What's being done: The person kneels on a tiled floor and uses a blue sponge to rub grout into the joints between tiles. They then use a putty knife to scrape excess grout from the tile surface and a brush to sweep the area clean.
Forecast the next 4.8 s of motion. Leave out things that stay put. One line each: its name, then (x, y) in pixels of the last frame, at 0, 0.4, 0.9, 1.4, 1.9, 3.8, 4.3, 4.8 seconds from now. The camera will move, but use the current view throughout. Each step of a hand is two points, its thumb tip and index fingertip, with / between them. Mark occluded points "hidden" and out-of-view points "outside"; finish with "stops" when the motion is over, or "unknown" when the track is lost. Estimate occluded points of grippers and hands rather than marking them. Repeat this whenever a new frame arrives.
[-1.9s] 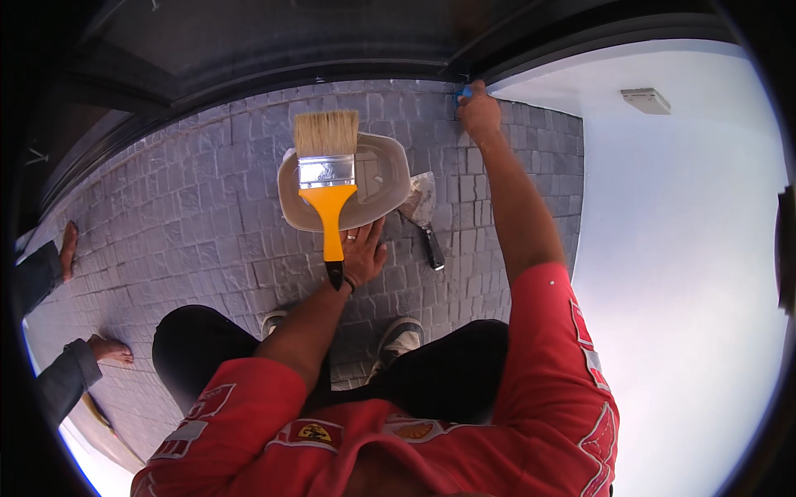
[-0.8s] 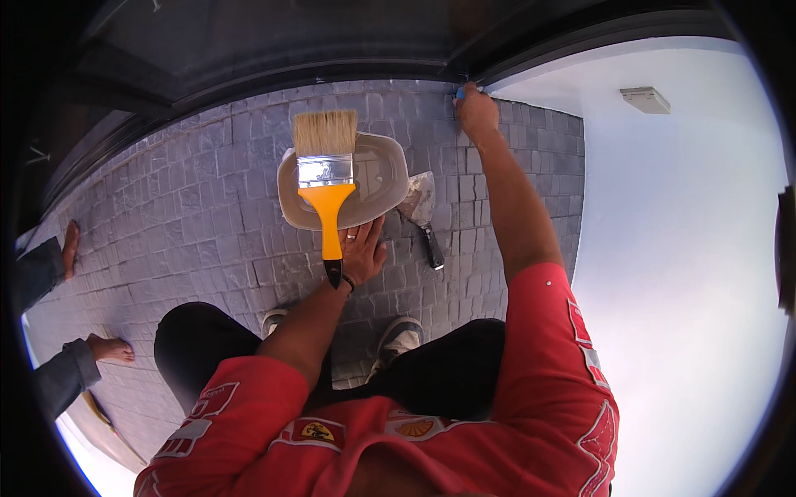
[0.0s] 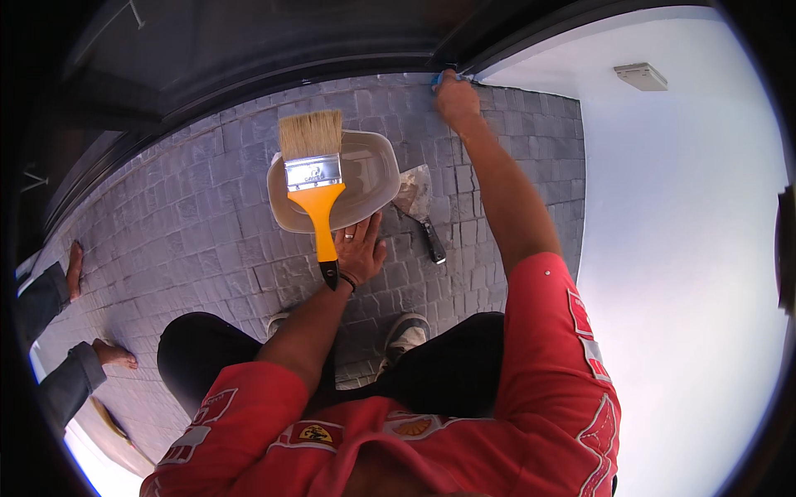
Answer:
round blue scrubbing sponge: (440, 81) (454, 97) (459, 85) (443, 88) (452, 85) (471, 89) (462, 98) (443, 104)
right hand: (444, 85)/(459, 77) (451, 107)/(461, 95) (459, 92)/(468, 83) (446, 96)/(456, 85) (450, 91)/(464, 81) (463, 99)/(477, 91) (467, 107)/(476, 94) (453, 109)/(463, 97)

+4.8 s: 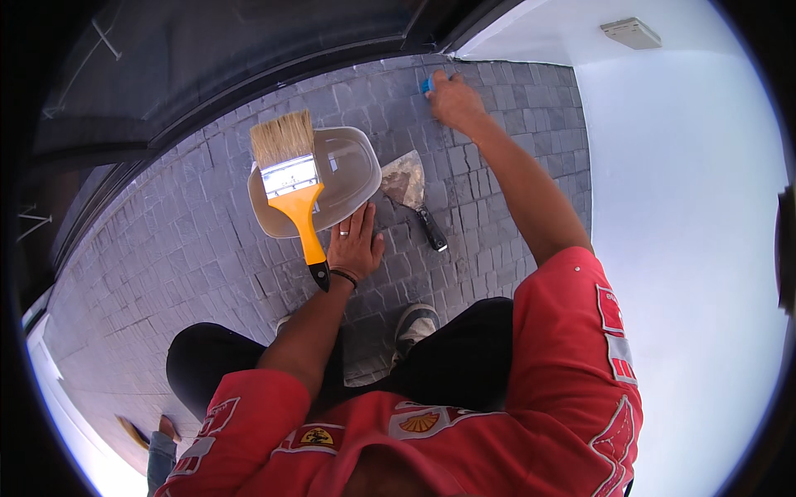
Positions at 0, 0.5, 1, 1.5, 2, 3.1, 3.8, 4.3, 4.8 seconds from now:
round blue scrubbing sponge: (428, 86) (445, 113) (524, 96) (511, 131) (547, 176) (491, 259) (509, 267) (529, 296) (480, 285)
left hand: (378, 237)/(370, 206) (378, 237)/(369, 206) (374, 236)/(366, 205) (372, 238)/(363, 206) (368, 235)/(360, 204) (388, 271)/(404, 251) (303, 333)/(309, 320) (236, 312)/(220, 274) (220, 235)/(213, 208)
right hand: (438, 90)/(448, 76) (460, 116)/(469, 104) (515, 99)/(528, 95) (522, 135)/(533, 131) (533, 180)/(543, 176) (501, 270)/(509, 265) (509, 276)/(515, 275) (526, 305)/(529, 305) (480, 294)/(488, 294)

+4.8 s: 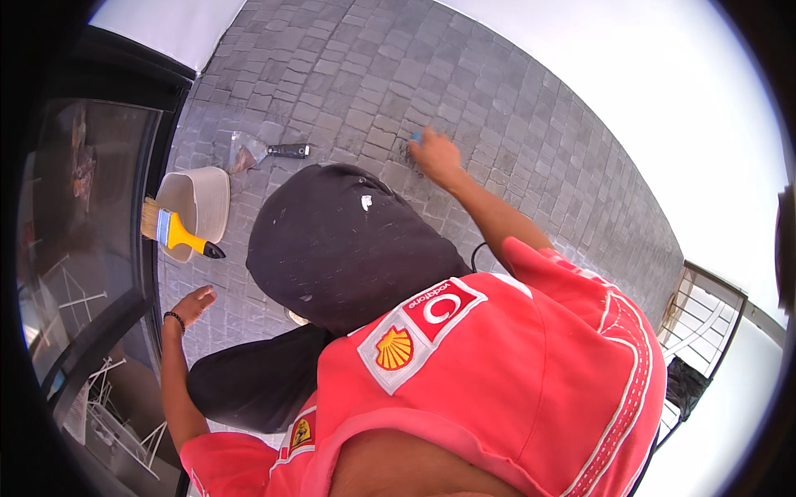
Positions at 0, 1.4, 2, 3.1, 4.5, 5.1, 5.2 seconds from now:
round blue scrubbing sponge: (417, 138) (281, 203) (296, 202) stops
yellow-handled paintbrush: (173, 231) (173, 231) (173, 231) (171, 256) (80, 75) outside outside
beige plastic tub: (193, 210) (193, 210) (193, 210) (193, 219) (189, 358) stops
left hand: (210, 297)/(203, 289) (165, 322)/(165, 321) (186, 254)/(197, 257) (187, 241)/(201, 243) (187, 377)/(199, 382) (301, 154)/(302, 141) (291, 161)/(291, 150)
right hand: (415, 143)/(428, 136) (295, 206)/(287, 190) (307, 207)/(299, 196) (210, 261)/(217, 258) (85, 169)/(84, 150) (155, 46)/(152, 28) (164, 42)/(159, 26)

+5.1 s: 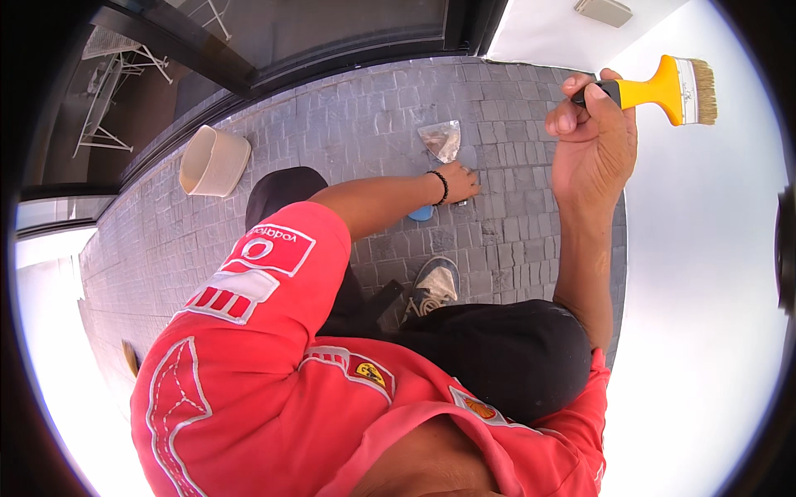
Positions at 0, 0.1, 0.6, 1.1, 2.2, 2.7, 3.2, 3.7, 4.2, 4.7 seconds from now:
round blue scrubbing sponge: (420, 212) (420, 212) (420, 212) (430, 219) (280, 221) stops
yellow-handled paintbrush: (659, 91) (655, 95) (565, 15) (538, 4) (257, 133) (173, 160) (195, 159) (200, 162) (257, 134) (410, 98)
black-handled putty knife: (448, 160) (443, 153) (271, 156) (253, 184) stops
left hand: (457, 192)/(468, 187) (446, 185)/(455, 180) (277, 181)/(287, 174) (419, 216)/(438, 210) (236, 236)/(233, 222) (227, 251)/(220, 233) (227, 253)/(219, 235) (225, 253)/(218, 236) (215, 218)/(202, 224) (214, 219)/(201, 224)
right hand: (598, 90)/(601, 67) (600, 97)/(601, 73) (492, 26)/(495, 5) (445, 17)/outside (256, 147)/(272, 136) (145, 152)/(158, 148) (185, 160)/(196, 151) (196, 162)/(203, 152) (287, 141)/(285, 138) (419, 106)/(430, 104)

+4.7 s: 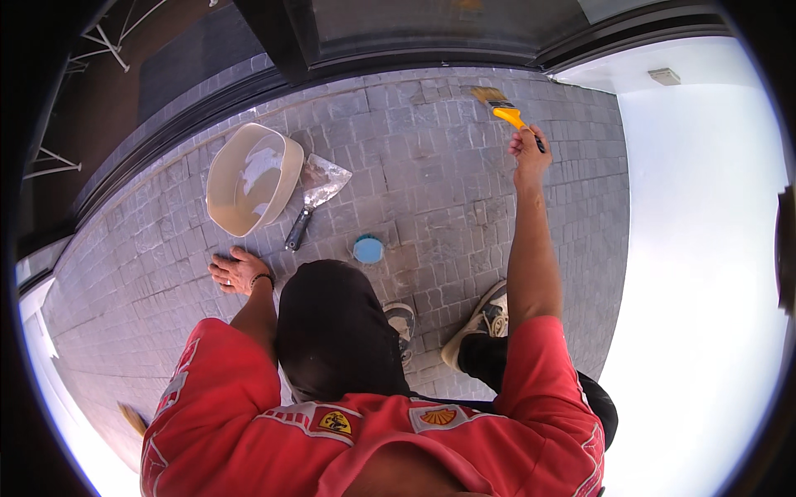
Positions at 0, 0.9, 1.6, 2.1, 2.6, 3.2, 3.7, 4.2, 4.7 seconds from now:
yellow-handled paintbrush: (506, 114) (390, 107) (439, 92) (539, 95) (547, 96) (476, 87) (374, 96) (407, 100) (467, 101)
right hand: (523, 128)/(525, 125) (393, 123)/(404, 119) (455, 97)/(460, 100) (552, 103)/(552, 102) (559, 105)/(559, 103) (491, 93)/(492, 91) (395, 102)/(399, 99) (434, 108)/(434, 106) (476, 110)/(479, 108)

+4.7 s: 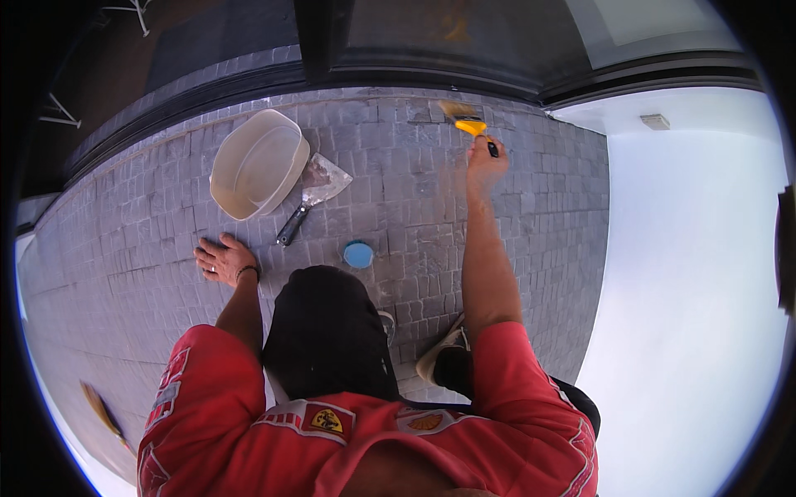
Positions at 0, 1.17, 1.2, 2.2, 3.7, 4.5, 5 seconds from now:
yellow-handled paintbrush: (470, 125) (515, 130) (499, 130) (440, 138) (425, 138) (475, 122) (403, 128)
right hand: (478, 135)/(480, 134) (516, 131)/(515, 125) (497, 133)/(496, 127) (451, 167)/(449, 154) (441, 164)/(439, 146) (468, 137)/(477, 130) (413, 138)/(417, 123)

